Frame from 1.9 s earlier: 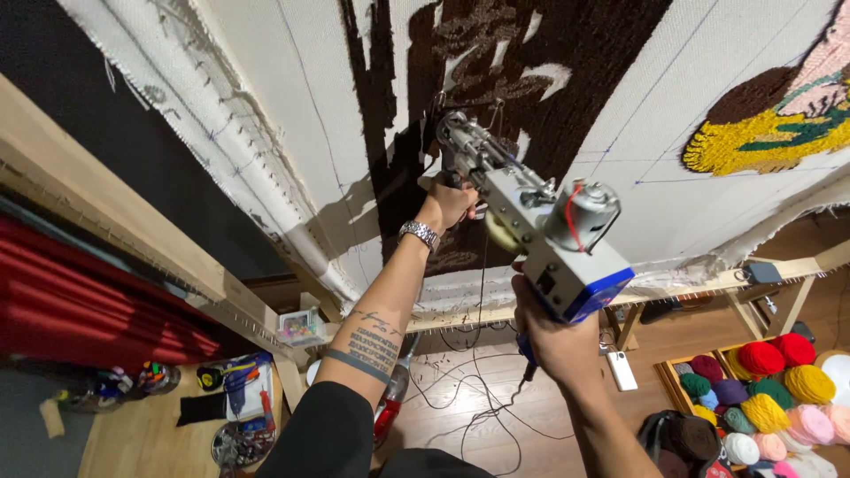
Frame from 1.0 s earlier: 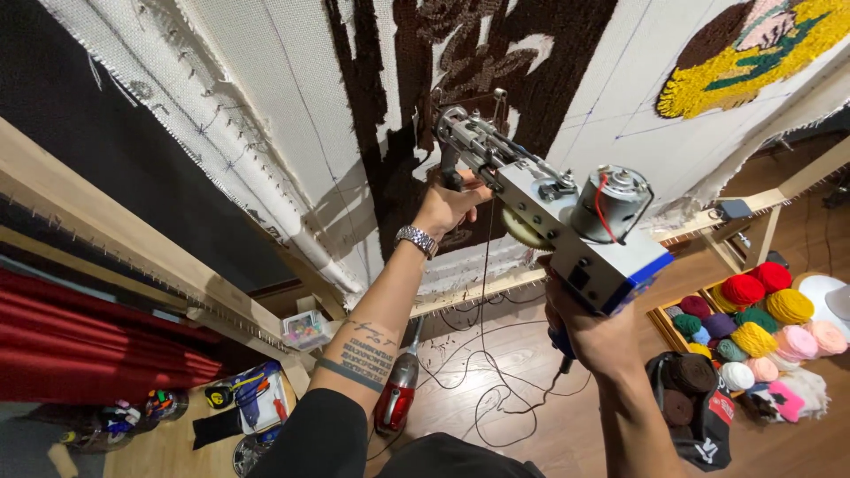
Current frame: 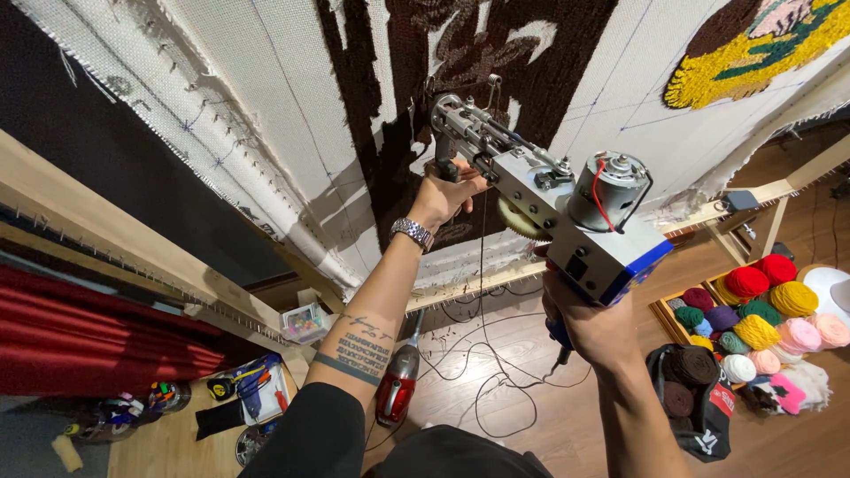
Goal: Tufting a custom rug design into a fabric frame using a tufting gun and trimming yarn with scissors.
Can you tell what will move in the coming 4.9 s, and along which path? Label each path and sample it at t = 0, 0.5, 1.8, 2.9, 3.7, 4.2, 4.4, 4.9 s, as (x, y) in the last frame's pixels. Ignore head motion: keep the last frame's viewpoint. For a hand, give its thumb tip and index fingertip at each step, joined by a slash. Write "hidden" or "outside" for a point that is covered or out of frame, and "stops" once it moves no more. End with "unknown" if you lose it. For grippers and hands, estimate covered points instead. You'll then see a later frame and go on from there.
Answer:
silver and blue tufting gun: (558, 206) (558, 206) (508, 203) (519, 201) (518, 206) (534, 200) (544, 202) (552, 215)
left hand: (486, 180)/(477, 183) (488, 180)/(475, 185) (470, 166)/(453, 173) (461, 166)/(449, 168) (461, 169)/(447, 170) (470, 169)/(456, 172) (475, 172)/(458, 178) (479, 183)/(461, 187)
right hand: (546, 275)/(544, 261) (546, 275)/(544, 261) (511, 265)/(520, 250) (507, 259)/(508, 242) (504, 264)/(506, 247) (522, 256)/(517, 243) (530, 258)/(527, 250) (543, 284)/(542, 273)

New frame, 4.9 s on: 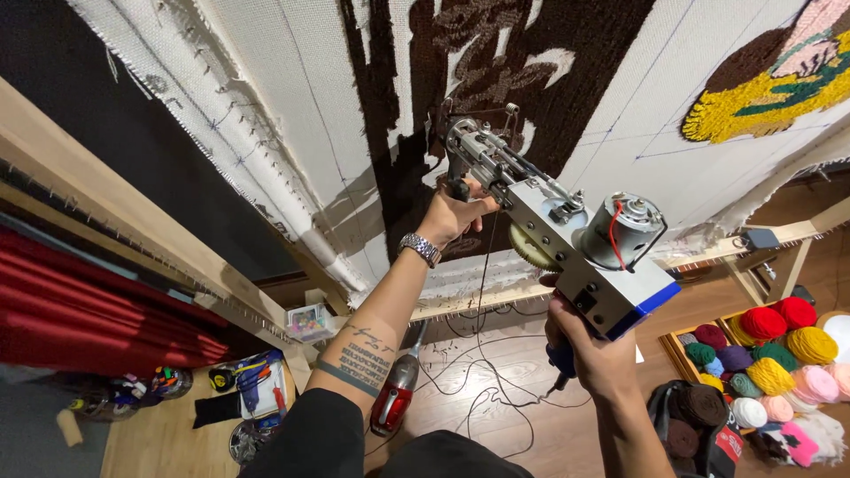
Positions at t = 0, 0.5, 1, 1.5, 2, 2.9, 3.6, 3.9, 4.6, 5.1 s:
silver and blue tufting gun: (568, 239) (562, 235) (561, 236) (560, 232) (527, 217) (537, 214) (549, 207) (552, 203) (559, 186) (567, 173)
left hand: (496, 201)/(478, 204) (492, 199)/(469, 203) (492, 200)/(469, 201) (493, 199)/(473, 197) (474, 180)/(465, 181) (477, 175)/(472, 171) (483, 169)/(482, 161) (487, 165)/(475, 157) (492, 148)/(483, 148) (498, 139)/(500, 121)
right hand: (556, 308)/(555, 297) (546, 301)/(540, 284) (546, 303)/(542, 284) (546, 299)/(544, 284) (515, 281)/(524, 265) (517, 274)/(516, 265) (524, 267)/(524, 258) (526, 264)/(526, 254) (535, 254)/(534, 246) (543, 246)/(542, 236)

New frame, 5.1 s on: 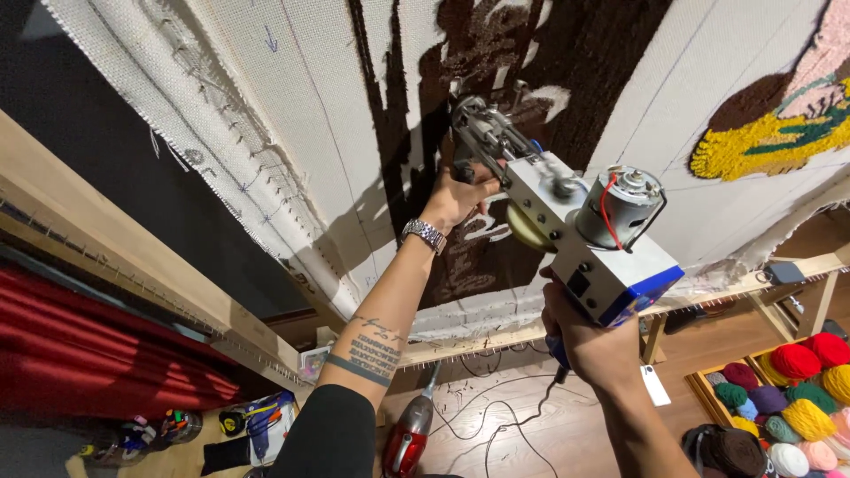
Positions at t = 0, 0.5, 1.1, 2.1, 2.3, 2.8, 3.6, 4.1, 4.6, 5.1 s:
silver and blue tufting gun: (570, 216) (575, 207) (593, 202) (645, 241) (631, 247) (617, 247) (562, 239) (550, 248) (555, 252) (556, 255)
left hand: (503, 183)/(504, 166) (502, 171)/(495, 174) (509, 178)/(503, 185) (541, 231)/(535, 234) (530, 241)/(513, 253) (532, 240)/(533, 233) (508, 220)/(511, 219) (503, 213)/(486, 215) (492, 211)/(488, 219) (492, 212)/(475, 211)
right hand: (548, 289)/(547, 279) (552, 283)/(552, 274) (571, 285)/(574, 256) (633, 331)/(622, 294) (622, 332)/(610, 299) (614, 331)/(598, 295) (559, 319)/(569, 299) (534, 321)/(532, 304) (531, 321)/(533, 309) (534, 329)/(536, 313)

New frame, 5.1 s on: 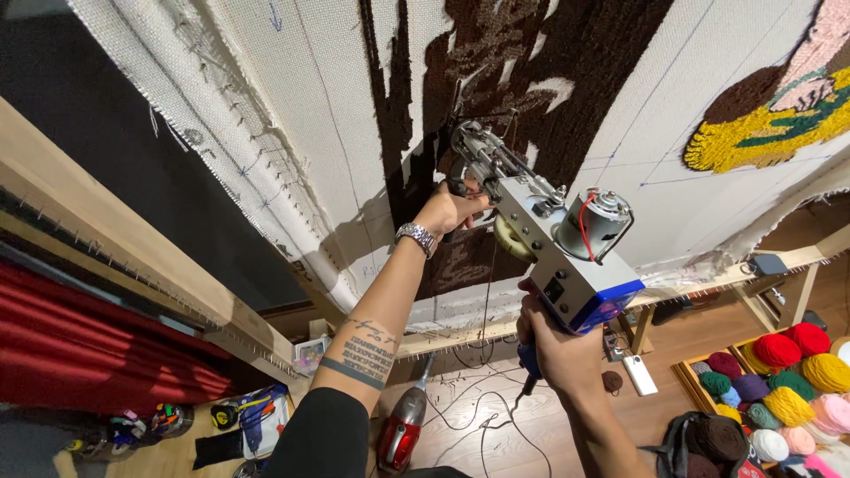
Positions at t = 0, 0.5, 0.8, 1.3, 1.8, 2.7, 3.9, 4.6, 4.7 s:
silver and blue tufting gun: (550, 238) (552, 243) (553, 236) (561, 233) (590, 242) (636, 238) (619, 231) (573, 225) (571, 232)
left hand: (487, 198)/(470, 197) (489, 206)/(485, 212) (493, 197)/(493, 202) (494, 198)/(492, 208) (509, 207)/(513, 205) (536, 213)/(536, 212) (523, 224)/(520, 228) (509, 197)/(504, 207) (506, 201)/(497, 212)
right hand: (528, 307)/(530, 292) (525, 310)/(523, 297) (528, 307)/(528, 291) (536, 306)/(540, 293) (576, 314)/(571, 293) (618, 319)/(612, 290) (617, 312)/(605, 287) (556, 302)/(554, 282) (553, 304)/(553, 287)

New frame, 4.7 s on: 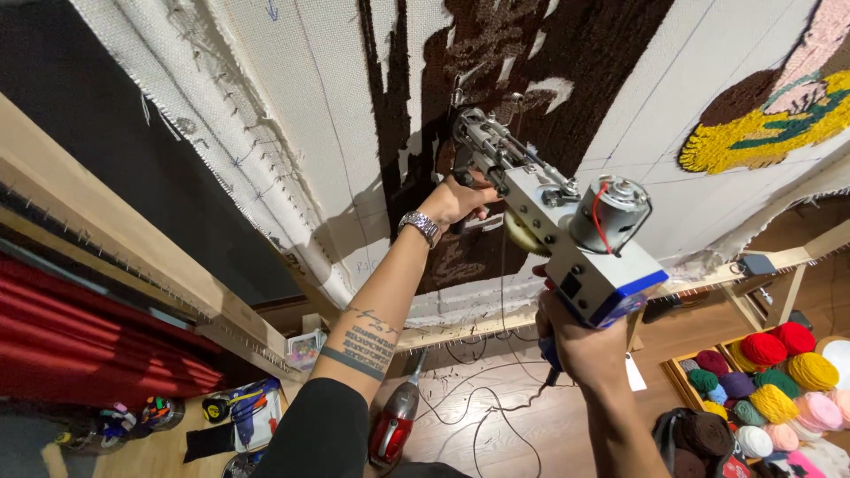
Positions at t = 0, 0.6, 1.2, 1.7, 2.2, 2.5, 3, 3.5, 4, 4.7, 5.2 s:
silver and blue tufting gun: (563, 223) (594, 244) (585, 229) (562, 218) (545, 221) (554, 219) (561, 220) (563, 220) (571, 223) (622, 220) (618, 216)
left hand: (500, 193)/(491, 204) (521, 212)/(515, 215) (511, 202)/(506, 210) (497, 188)/(499, 188) (481, 188)/(477, 200) (493, 181)/(491, 191) (499, 181)/(492, 185) (495, 183)/(448, 171) (500, 184)/(483, 185) (533, 190)/(537, 190) (529, 193)/(525, 186)
right hand: (544, 292)/(545, 276) (581, 314)/(581, 298) (571, 308)/(569, 288) (552, 294)/(549, 273) (534, 290)/(532, 275) (539, 284)/(537, 273) (543, 286)/(540, 273) (540, 286)/(538, 273) (546, 297)/(547, 278) (608, 301)/(604, 275) (605, 297)/(600, 274)

